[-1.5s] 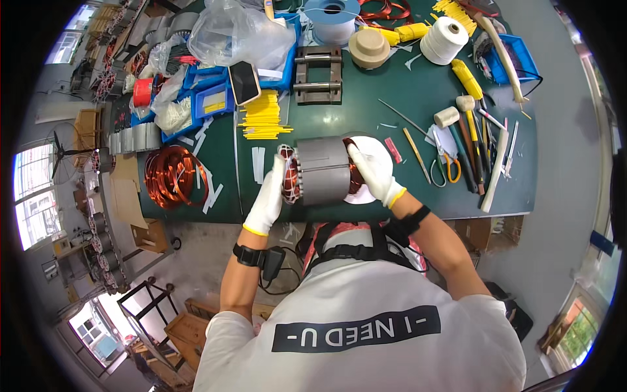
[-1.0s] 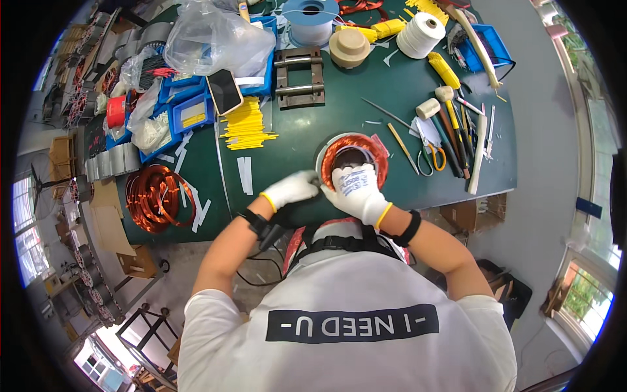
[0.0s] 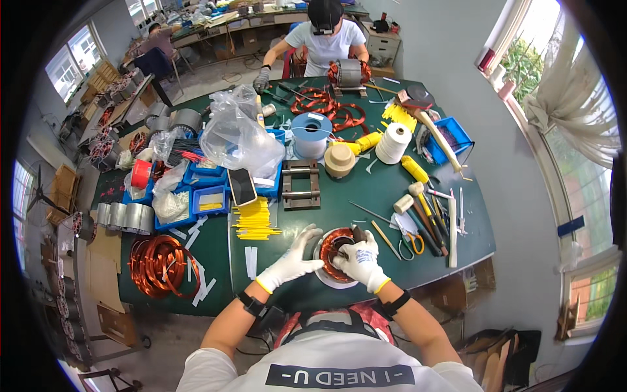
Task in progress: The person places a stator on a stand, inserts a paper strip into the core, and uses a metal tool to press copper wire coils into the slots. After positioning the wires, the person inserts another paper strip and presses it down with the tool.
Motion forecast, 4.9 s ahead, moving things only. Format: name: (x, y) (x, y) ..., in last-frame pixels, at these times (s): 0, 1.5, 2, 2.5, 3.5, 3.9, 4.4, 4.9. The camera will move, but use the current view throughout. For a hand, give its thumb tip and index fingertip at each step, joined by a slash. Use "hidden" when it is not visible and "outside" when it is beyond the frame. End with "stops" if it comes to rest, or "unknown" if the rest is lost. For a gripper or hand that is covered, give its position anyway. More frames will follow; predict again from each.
left hand: (325, 260)/(324, 244) (267, 217)/(272, 221) (321, 271)/(311, 250) (278, 282)/(281, 275) (220, 277)/(234, 308) (247, 294)/(232, 262) (316, 224)/(316, 221) (197, 239)/(209, 260)
right hand: (336, 262)/(343, 256) (432, 212)/(424, 214) (340, 255)/(349, 246) (380, 308)/(382, 304) (410, 255)/(404, 255) (449, 258)/(446, 250) (332, 229)/(332, 222) (438, 202)/(427, 202)

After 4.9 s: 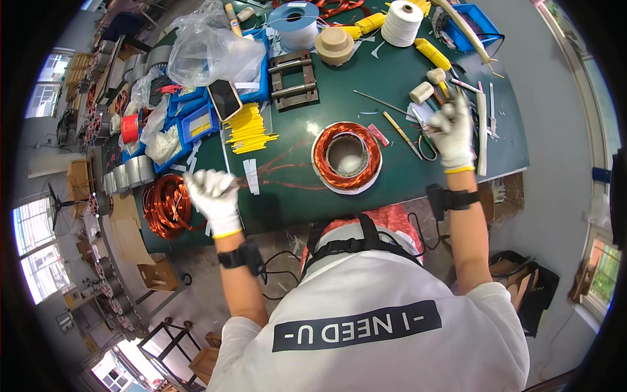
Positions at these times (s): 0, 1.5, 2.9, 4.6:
left hand: (181, 172)/(196, 191) (329, 227)/(322, 220) (332, 230)/(320, 222) (344, 204)/(332, 197)
right hand: (466, 95)/(453, 93) (376, 210)/(378, 208) (379, 182)/(379, 179) (313, 170)/(315, 164)

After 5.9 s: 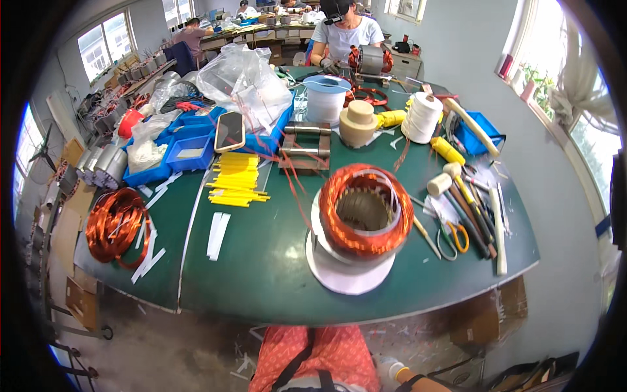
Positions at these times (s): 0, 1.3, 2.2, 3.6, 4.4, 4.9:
bunch of white paper strips: (218, 235) (218, 235) (218, 235) (232, 239) (294, 301) (379, 312)
left hand: outside (271, 347)/(268, 348) (248, 366)/(253, 360) (227, 251)/(224, 240) (285, 308)/(284, 299) (374, 322)/(378, 330)
right hand: (370, 369)/(372, 363) (399, 364)/(402, 359) (400, 336)/(403, 331) (439, 268)/(439, 260) (402, 301)/(405, 279) (384, 307)/(380, 287)

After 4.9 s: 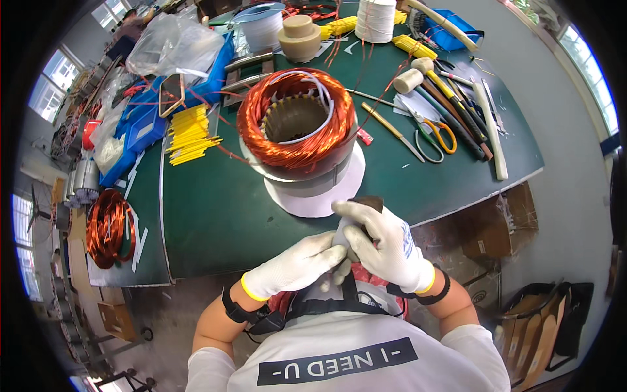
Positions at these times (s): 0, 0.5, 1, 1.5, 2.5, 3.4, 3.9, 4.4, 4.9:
stator with copper windings: (297, 127) (297, 127) (292, 121) (294, 127) (305, 122) (300, 126) (304, 139) (318, 143) (302, 123)
bunch of white paper strips: (342, 235) (333, 180) (309, 172) (334, 172) (356, 165) (370, 144) (376, 129) (365, 143) (353, 159)
long thin metal tool: (375, 98) (375, 98) (375, 98) (375, 98) (458, 138) (409, 185) (414, 195) (424, 207) (433, 187)
round white-topped turntable stand: (315, 184) (315, 184) (315, 184) (315, 184) (315, 184) (315, 184) (322, 191) (330, 197) (338, 203)
left hand: (345, 247)/(355, 256) (299, 213)/(311, 200) (279, 187)/(276, 170) (290, 189)/(283, 174) (305, 181)/(308, 165) (332, 181)/(336, 165) (345, 190)/(343, 172) (354, 198)/(344, 168) (311, 193)/(312, 178)
right hand: (352, 228)/(341, 205) (360, 159)/(357, 151) (329, 168)/(333, 137) (357, 122)/(361, 89) (454, 131)/(451, 122) (492, 239)/(481, 212) (475, 238)/(462, 215) (438, 215)/(435, 212) (478, 224)/(477, 217)

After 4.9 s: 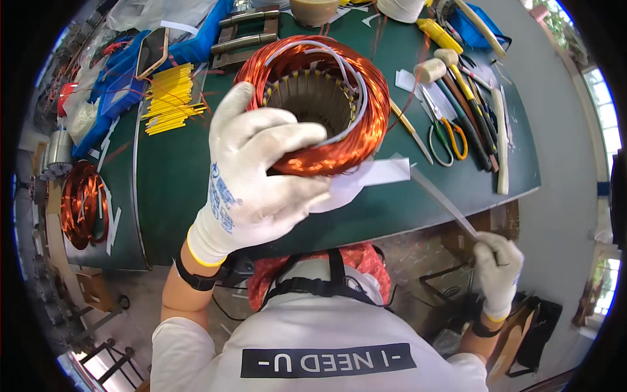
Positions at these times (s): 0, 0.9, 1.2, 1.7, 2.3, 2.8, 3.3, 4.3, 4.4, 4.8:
stator with copper windings: (312, 108) (309, 118) (311, 124) (314, 107) (311, 118) (308, 125) (296, 122) (291, 84) (312, 133) (308, 117)
bunch of white paper strips: (377, 173) (400, 138) (387, 153) (364, 178) (372, 164) (391, 154) (362, 172) (298, 174) (318, 177) (256, 196)
long thin metal tool: (445, 202) (439, 196) (442, 197) (447, 198) (430, 187) (411, 184) (409, 194) (332, 86) (416, 113) (537, 187)
round white-topped turntable stand: (333, 193) hidden hidden (326, 192) (346, 187) hidden hidden (334, 179) stops
left hand: (314, 198)/(320, 184) (333, 198)/(332, 157) (346, 208)/(341, 167) (305, 193)/(307, 185) (314, 197)/(326, 185) (326, 201)/(325, 165) (299, 200)/(305, 179) (277, 178)/(272, 165) (284, 171)/(281, 157) (241, 204)/(228, 191)
right hand: (478, 243)/(478, 235) (476, 233)/(480, 219) (444, 201)/(445, 198) (482, 241)/(482, 234) (498, 239)/(498, 231) (454, 221)/(456, 214) (456, 234)/(456, 229) (297, 165)/(300, 133) (345, 142)/(338, 91) (512, 187)/(521, 167)

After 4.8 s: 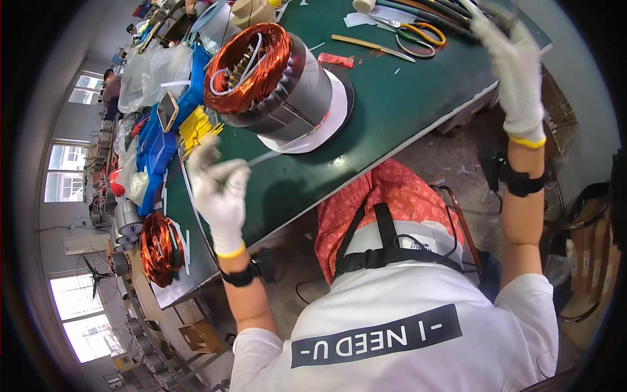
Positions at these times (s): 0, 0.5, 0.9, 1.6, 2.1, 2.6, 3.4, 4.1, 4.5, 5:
stator with copper windings: (269, 83) (264, 71) (265, 78) (262, 74) (264, 75) (275, 75) (260, 82) (268, 85) (257, 68) (260, 66)
bunch of white paper strips: (263, 158) (307, 107) (269, 107) (290, 103) (304, 94) (307, 69) (326, 65) (325, 60) (307, 62) (311, 65)
long thin metal tool: (511, 15) outside outside (225, 55) (293, 24) (423, 66) (395, 105) (419, 119) (430, 76) (432, 66)
left hand: (250, 167)/(241, 163) (287, 118)/(273, 109) (240, 132)/(230, 130) (278, 111)/(265, 105) (290, 99)/(277, 96) (281, 104)/(269, 95) (304, 137)/(290, 110) (312, 129)/(276, 95) (291, 102)/(281, 95) (286, 106)/(280, 92)
right hand: (478, 24)/(478, 7) outside (427, 36)/(412, 25) (288, 73)/(296, 71) (319, 85)/(291, 76) (508, 103)/(491, 67) (477, 116)/(468, 100) (445, 121)/(457, 139) (514, 98)/(518, 102) (529, 81)/(531, 78)

